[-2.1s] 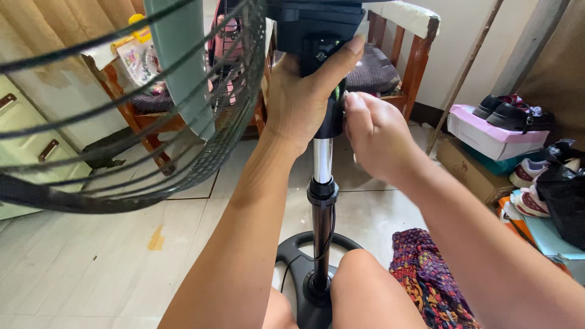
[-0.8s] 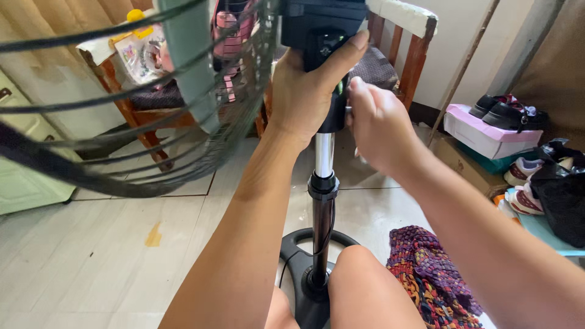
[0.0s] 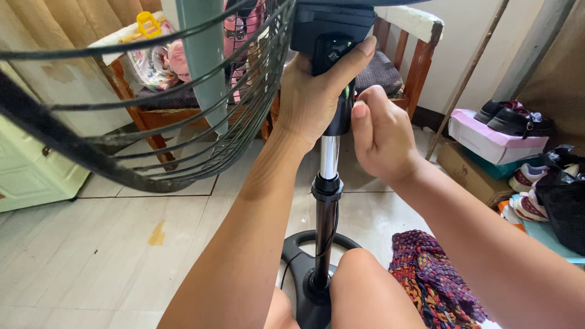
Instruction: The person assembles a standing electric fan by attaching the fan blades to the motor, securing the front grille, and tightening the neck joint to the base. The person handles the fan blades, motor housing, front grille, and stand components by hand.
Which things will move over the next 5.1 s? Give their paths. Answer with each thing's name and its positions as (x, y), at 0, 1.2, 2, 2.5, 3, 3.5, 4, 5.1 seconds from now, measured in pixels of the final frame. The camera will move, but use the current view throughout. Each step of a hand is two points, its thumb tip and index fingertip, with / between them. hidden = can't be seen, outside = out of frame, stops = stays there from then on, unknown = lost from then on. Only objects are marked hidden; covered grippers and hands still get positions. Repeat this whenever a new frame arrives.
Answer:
black standing electric fan: (331, 53) (335, 56) (339, 60) (337, 61) (336, 61) (337, 66) stops
left hand: (368, 50)/(355, 48) (372, 53)/(361, 49) (374, 60)/(359, 53) (373, 59)/(359, 54) (372, 57)/(360, 56) (373, 62)/(368, 61) (376, 63)/(367, 59) (372, 62)/(368, 64)
right hand: (360, 102)/(361, 108) (362, 105)/(364, 113) (366, 101)/(364, 124) (363, 105)/(362, 119) (362, 111)/(363, 115) (366, 99)/(363, 124) (369, 93)/(358, 121) (365, 97)/(362, 131)

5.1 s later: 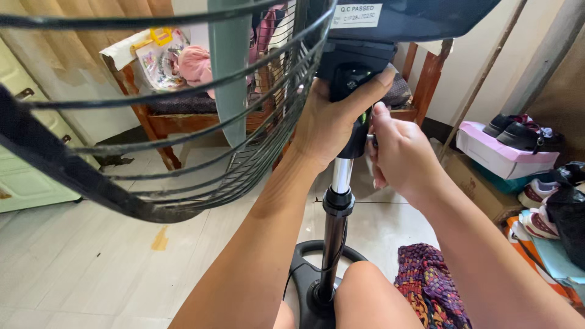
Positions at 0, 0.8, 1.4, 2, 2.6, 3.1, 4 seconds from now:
right hand: (376, 112)/(372, 146) (374, 128)/(372, 139) (372, 131)/(376, 138) (373, 121)/(369, 139) (375, 125)/(368, 142) (373, 122)/(366, 148) (373, 136)/(374, 142)

